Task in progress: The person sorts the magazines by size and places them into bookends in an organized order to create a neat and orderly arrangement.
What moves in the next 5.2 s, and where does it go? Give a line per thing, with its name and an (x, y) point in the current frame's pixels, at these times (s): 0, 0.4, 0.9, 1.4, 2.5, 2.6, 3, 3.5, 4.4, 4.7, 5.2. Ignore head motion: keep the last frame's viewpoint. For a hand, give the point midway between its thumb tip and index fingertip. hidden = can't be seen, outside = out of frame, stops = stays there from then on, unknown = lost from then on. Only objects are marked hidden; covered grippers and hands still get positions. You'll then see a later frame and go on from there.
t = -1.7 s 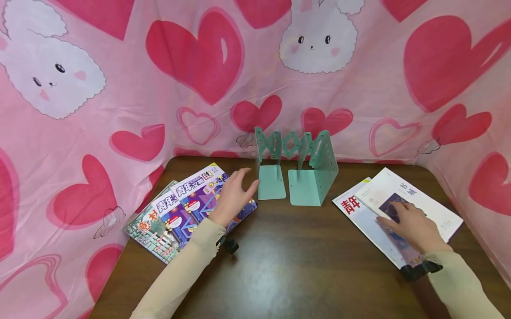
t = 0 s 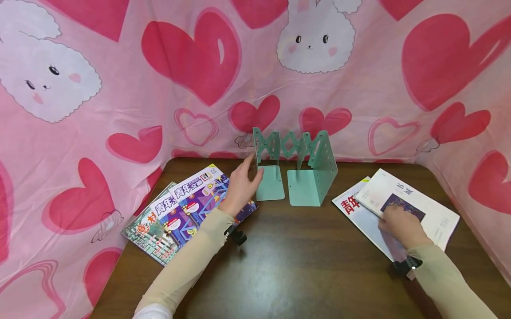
white magazine with dark square cover picture: (407, 212) (408, 212) (409, 214) (409, 215) (398, 203) (397, 202) (392, 191) (395, 191) (393, 199) (391, 200) (386, 203)
right hand: (390, 223) (389, 214) (391, 217) (390, 215) (399, 205) (401, 203) (404, 197) (408, 196) (408, 201) (408, 204) (403, 209)

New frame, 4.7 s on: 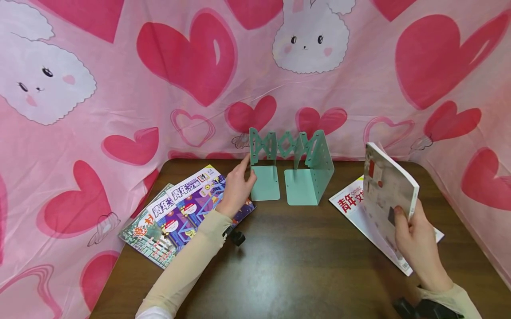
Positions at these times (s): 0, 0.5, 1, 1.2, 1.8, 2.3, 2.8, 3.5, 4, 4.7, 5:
white magazine with dark square cover picture: (387, 198) (382, 200) (378, 201) (376, 201) (371, 203) (362, 203) (352, 201) (346, 193) (342, 184) (338, 175) (334, 171)
right hand: (403, 202) (399, 207) (393, 209) (391, 211) (387, 214) (378, 216) (367, 212) (359, 201) (356, 189) (348, 177) (344, 174)

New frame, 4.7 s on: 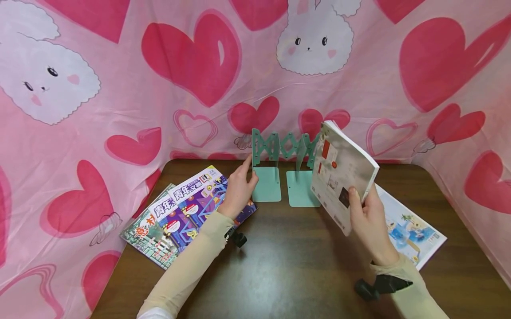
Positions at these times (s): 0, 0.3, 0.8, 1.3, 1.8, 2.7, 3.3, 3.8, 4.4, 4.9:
white magazine with dark square cover picture: (341, 177) (337, 173) (330, 171) (323, 168) (317, 166) (314, 164) stops
right hand: (352, 179) (347, 176) (340, 174) (331, 171) (325, 169) (320, 167) (315, 168) (313, 169) (313, 171) (309, 172)

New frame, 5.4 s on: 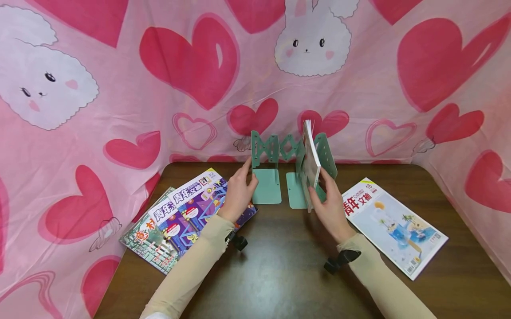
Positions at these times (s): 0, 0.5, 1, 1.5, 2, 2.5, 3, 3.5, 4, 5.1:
light blue magazine with red title and dark back cover: (388, 224) (388, 224) (388, 224) (388, 224) (388, 224) (388, 223) (389, 222) (390, 222) (391, 220) (397, 218)
right hand: (315, 178) (321, 188) (339, 197) (350, 205) (356, 215) (364, 218) (364, 217) (364, 218) (366, 222) (374, 217)

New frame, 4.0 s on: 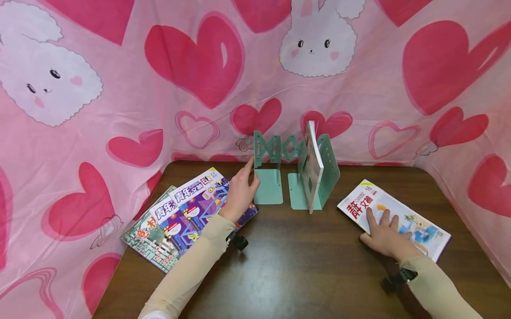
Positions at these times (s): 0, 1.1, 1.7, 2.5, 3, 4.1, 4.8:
light blue magazine with red title and dark back cover: (394, 222) (399, 221) (407, 217) (414, 197) (415, 197) (402, 202) (384, 207)
right hand: (368, 224) (376, 220) (392, 211) (415, 208) (416, 206) (396, 220) (378, 227)

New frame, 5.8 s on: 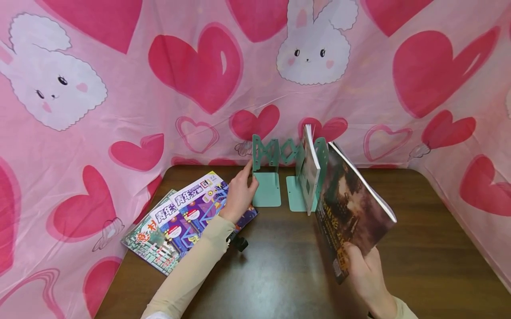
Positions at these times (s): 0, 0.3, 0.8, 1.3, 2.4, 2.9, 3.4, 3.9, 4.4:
light blue magazine with red title and dark back cover: (350, 211) (344, 210) (330, 206) (315, 199) (299, 177) (295, 167) (292, 163) (287, 163) (283, 163)
right hand: (349, 235) (342, 236) (328, 233) (314, 222) (300, 188) (296, 178) (293, 173) (287, 172) (285, 173)

